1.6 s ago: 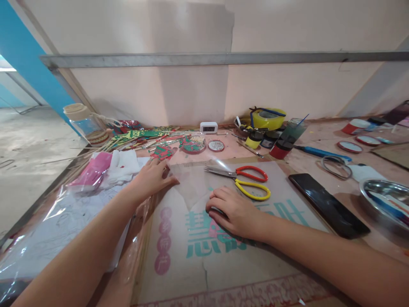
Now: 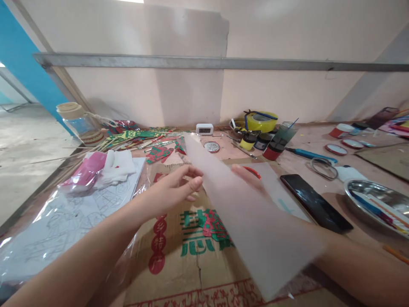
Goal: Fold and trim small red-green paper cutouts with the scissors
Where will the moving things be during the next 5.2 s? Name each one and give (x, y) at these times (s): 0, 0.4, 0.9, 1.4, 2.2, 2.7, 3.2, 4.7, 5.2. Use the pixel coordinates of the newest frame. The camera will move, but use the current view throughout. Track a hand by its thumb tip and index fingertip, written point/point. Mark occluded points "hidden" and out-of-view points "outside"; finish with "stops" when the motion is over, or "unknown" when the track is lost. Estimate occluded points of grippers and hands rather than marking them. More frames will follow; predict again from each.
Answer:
translucent white paper sheet: hidden (246, 200) (235, 202) (232, 199) (230, 200) (228, 198) (224, 219) (220, 227) (220, 227)
clear plastic sheet: hidden hidden (204, 155) (204, 155) (204, 155) (204, 155) (204, 155) (250, 145) (233, 216)
small red-green bell-shaped cutout: hidden (206, 221) (206, 221) (204, 208) (205, 212) hidden hidden (122, 138) (187, 219)
left hand: (205, 179)/(205, 181) (213, 194)/(216, 192) unknown

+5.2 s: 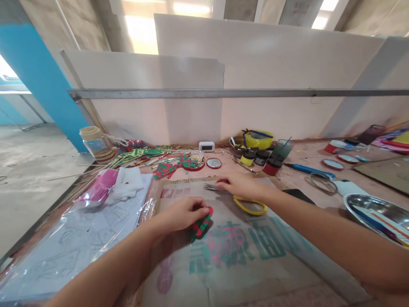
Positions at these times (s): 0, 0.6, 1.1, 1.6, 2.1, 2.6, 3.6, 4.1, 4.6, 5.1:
clear plastic sheet: (240, 230) (219, 237) (219, 237) (216, 226) (216, 232) (213, 234) (217, 247) (220, 242) (218, 239) (217, 231)
small red-green bell-shaped cutout: (202, 225) (203, 224) (202, 224) (197, 214) (179, 184) (170, 191) (186, 213) (182, 209) (183, 203) (183, 203)
red-green patterned paper cutout: (189, 162) (180, 160) (171, 160) (169, 168) stops
left hand: (211, 207)/(206, 215) (208, 210)/(205, 217) (208, 212)/(207, 217) (206, 199)/(202, 208) (190, 174)/(185, 165) (174, 186)/(179, 191) (196, 221)/(195, 217) (192, 219)/(189, 200) (190, 212)/(189, 191) (191, 208)/(191, 197)
right hand: (216, 184)/(215, 188) (183, 161)/(185, 156) (175, 155)/(177, 152) (195, 202)/(193, 200) (233, 296)/(216, 241) (235, 261)/(221, 240) (246, 263)/(238, 267) (250, 222)/(239, 207) (246, 237)/(237, 225) (252, 216)/(245, 224)

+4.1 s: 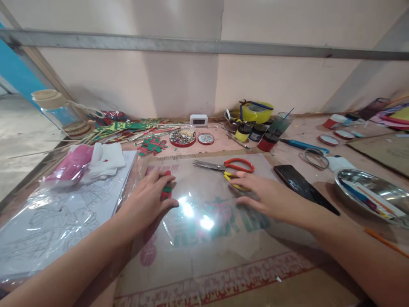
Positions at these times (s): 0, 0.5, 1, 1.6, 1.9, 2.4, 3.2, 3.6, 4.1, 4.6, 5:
clear plastic sheet: (206, 217) (204, 215) (204, 208) (204, 205) (202, 203) (209, 202) (210, 196) (211, 191) (208, 190) (209, 192) (210, 195)
small red-green bell-shaped cutout: (166, 188) (166, 182) (165, 182) (165, 181) (154, 174) (182, 202) (185, 200) (186, 213) (171, 198) (166, 201) (164, 203)
left hand: (177, 198)/(174, 179) (174, 191)/(173, 170) (174, 187)/(174, 175) (172, 186)/(172, 175) (160, 178)/(162, 166) (188, 211)/(192, 193) (188, 206)/(195, 196) (178, 210)/(190, 217) (175, 191)/(182, 189) (185, 213)/(191, 212) (184, 222)/(189, 224)
right hand: (236, 199)/(226, 185) (231, 214)/(223, 203) (239, 194)/(231, 201) (241, 189)/(232, 196) (242, 189)/(233, 196) (241, 190)/(233, 197) (236, 197)/(226, 202) (236, 210)/(219, 202) (235, 199)/(229, 205) (235, 212)/(221, 212) (233, 216)/(223, 218)

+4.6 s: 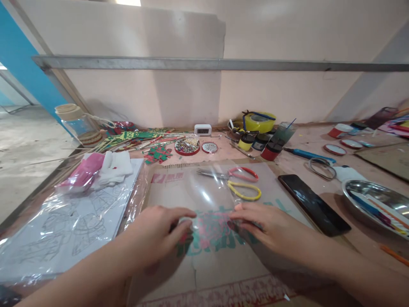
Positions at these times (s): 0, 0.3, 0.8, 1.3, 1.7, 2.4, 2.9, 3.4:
scissors with red and yellow handles: (231, 180) (231, 180) (231, 180) (231, 180) (231, 180) (245, 180) (255, 201) (214, 222)
clear plastic sheet: (213, 200) (214, 203) (216, 209) (215, 208) (219, 211) (223, 220) (221, 220) (218, 221)
small red-green bell-shaped cutout: (172, 208) (169, 209) (165, 212) (164, 208) (162, 205) (163, 208) (167, 206) (167, 207)
left hand: (190, 221)/(195, 220) (189, 230)/(193, 233) (173, 192)/(172, 205) unknown
right hand: (239, 222)/(225, 221) (237, 226)/(228, 228) (256, 219)/(242, 225) (276, 224)/(260, 232) (267, 196)/(263, 204) (255, 188)/(244, 172) (282, 191)/(232, 205) (214, 194)/(205, 236)

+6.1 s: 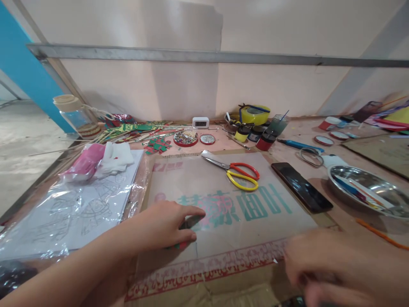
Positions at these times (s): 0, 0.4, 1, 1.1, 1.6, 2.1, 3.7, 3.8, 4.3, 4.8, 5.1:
scissors with red and yellow handles: (232, 171) (232, 171) (232, 171) (232, 171) (232, 171) (232, 171) (232, 171) (232, 171) (200, 176) (226, 158) (232, 161)
clear plastic sheet: (224, 215) (224, 213) (217, 213) (218, 214) (219, 211) (218, 211) (216, 215) (215, 215) (216, 214) (218, 210) (214, 213)
small red-green bell-shaped cutout: (182, 243) (173, 240) (160, 209) (163, 212) (182, 209) (183, 214) (180, 221) (182, 218) hidden hidden hidden
left hand: (193, 233)/(204, 218) (186, 228)/(200, 214) (174, 195)/(180, 187) (177, 199)/(184, 190) (189, 206)/(192, 202) (192, 208)/(192, 202) (187, 207)/(193, 205) (187, 205)/(194, 203) (192, 207)/(192, 207) (190, 210)/(190, 202) (190, 204)/(191, 198)
right hand: (288, 281)/(285, 282) (228, 264)/(209, 212) (274, 220)/(250, 228) (281, 218)/(256, 225) (245, 213)/(242, 215) (207, 229)/(209, 221) (227, 236)/(199, 203) (226, 236)/(197, 207) (208, 187)/(197, 170) (229, 160)/(225, 154) (216, 193)/(216, 194)

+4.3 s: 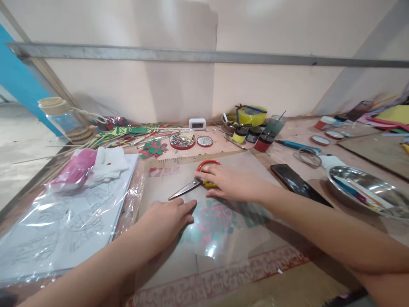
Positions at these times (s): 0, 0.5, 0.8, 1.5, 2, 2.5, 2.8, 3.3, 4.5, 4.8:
scissors with red and yellow handles: (198, 181) (225, 161) (231, 164) stops
small red-green bell-shaped cutout: hidden hidden hidden (183, 207) (183, 208) (184, 208) (184, 207) (184, 207) (198, 225) (208, 206)
left hand: (191, 216)/(191, 214) (189, 218)/(189, 209) (189, 212)/(190, 205) (190, 215)/(191, 203) (190, 214)/(191, 203) (190, 213)/(191, 203) (190, 214)/(191, 203) (190, 214)/(191, 203) (199, 204)/(200, 205) (195, 228)/(195, 233)
right hand: (207, 192)/(195, 175) (229, 163)/(223, 157) (216, 201)/(216, 201) (192, 252)/(191, 248) (193, 252)/(191, 246) (196, 244)/(193, 246) (194, 252)/(192, 245) (194, 254)/(193, 247) (189, 220)/(190, 221) (208, 202)/(209, 203)

